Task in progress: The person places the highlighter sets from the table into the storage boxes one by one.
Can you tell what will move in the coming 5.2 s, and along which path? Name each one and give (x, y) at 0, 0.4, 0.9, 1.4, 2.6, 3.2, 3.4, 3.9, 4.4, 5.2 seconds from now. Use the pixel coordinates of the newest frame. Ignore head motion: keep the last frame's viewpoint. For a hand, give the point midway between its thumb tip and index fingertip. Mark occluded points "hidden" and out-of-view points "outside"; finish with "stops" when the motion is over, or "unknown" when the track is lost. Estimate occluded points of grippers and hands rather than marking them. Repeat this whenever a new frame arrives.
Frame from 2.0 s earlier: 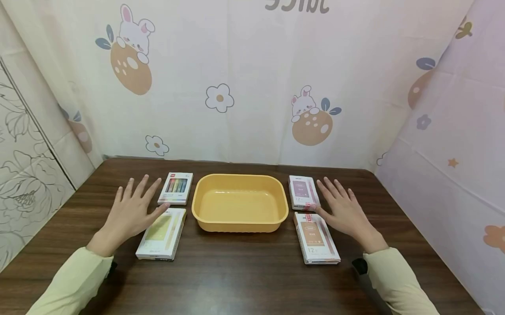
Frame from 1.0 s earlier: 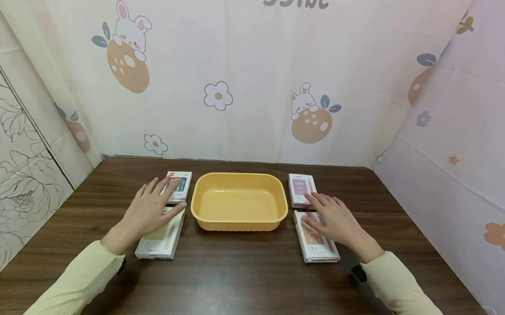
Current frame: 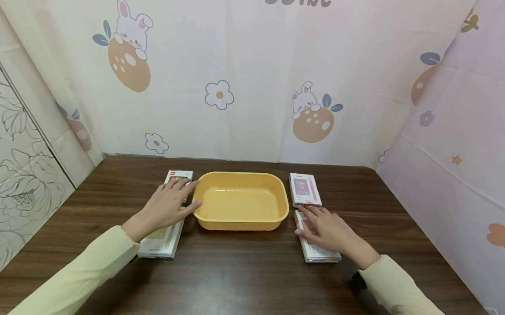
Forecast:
white and orange highlighter box: (317, 236) (317, 236) (317, 236) (317, 237) (319, 225) (312, 208) (307, 204) (291, 196) (277, 192) (266, 194)
right hand: (305, 220) (301, 223) (300, 226) (303, 226) (304, 211) (297, 194) (291, 192) (276, 186) (263, 181) (252, 185)

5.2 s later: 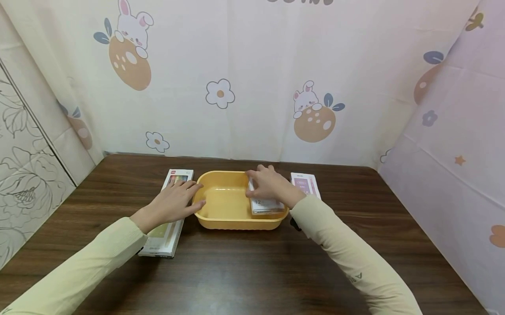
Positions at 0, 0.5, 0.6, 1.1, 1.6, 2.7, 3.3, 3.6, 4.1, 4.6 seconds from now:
white and orange highlighter box: (267, 193) (264, 199) (264, 200) stops
right hand: (253, 184) (252, 190) (252, 191) (251, 196) (249, 197) (253, 192) (263, 180) (271, 177) (287, 174) (302, 174)

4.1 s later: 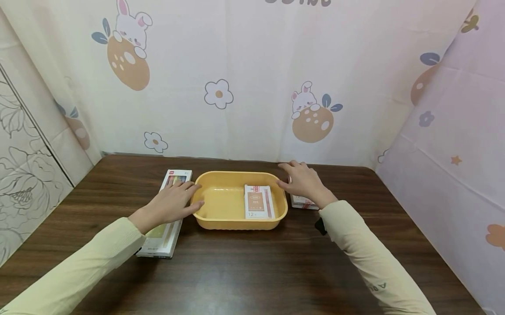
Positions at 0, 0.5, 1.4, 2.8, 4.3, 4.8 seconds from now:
white and purple highlighter box: (304, 191) (304, 191) (304, 190) (304, 190) (302, 182) (294, 183)
right hand: (286, 174) (300, 174) (299, 181) (301, 181) (298, 173) (290, 175)

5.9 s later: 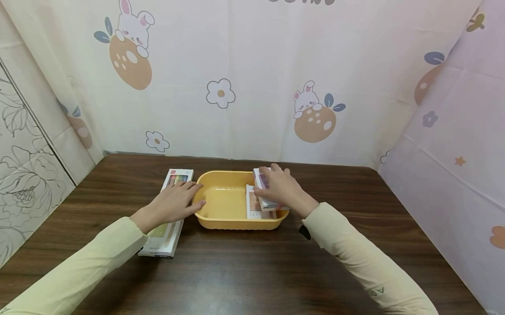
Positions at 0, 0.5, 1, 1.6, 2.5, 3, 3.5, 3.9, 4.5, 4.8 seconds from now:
white and purple highlighter box: (269, 188) (262, 190) (262, 194) stops
right hand: (264, 182) (257, 183) (257, 188) (257, 190) (257, 191) (263, 184) (274, 176) (283, 178) (288, 182) (289, 183)

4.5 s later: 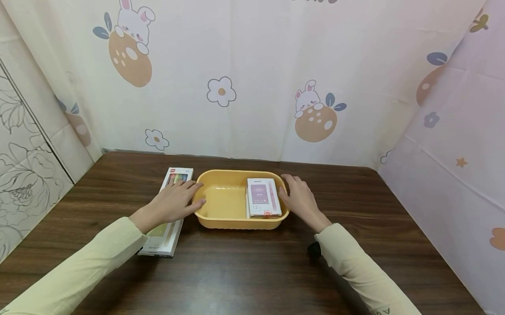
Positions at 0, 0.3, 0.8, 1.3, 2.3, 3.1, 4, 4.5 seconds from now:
white and yellow highlighter box: (163, 230) (163, 230) (163, 230) (163, 230) (163, 230) (162, 230) (159, 220) (163, 206)
left hand: (210, 193) (210, 193) (201, 191) (187, 199) (192, 215) (192, 216) (187, 204) (191, 190)

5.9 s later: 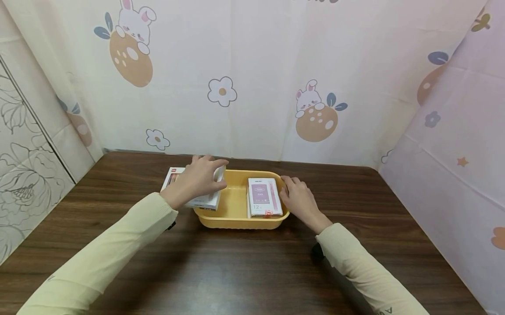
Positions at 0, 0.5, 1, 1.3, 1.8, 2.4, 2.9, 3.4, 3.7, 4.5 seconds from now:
white and yellow highlighter box: (205, 187) (216, 187) (220, 193) (221, 198) (222, 200) stops
left hand: (233, 173) (243, 172) (246, 180) (247, 185) (247, 191) (247, 193) (247, 193) (247, 193) (247, 190) (236, 180)

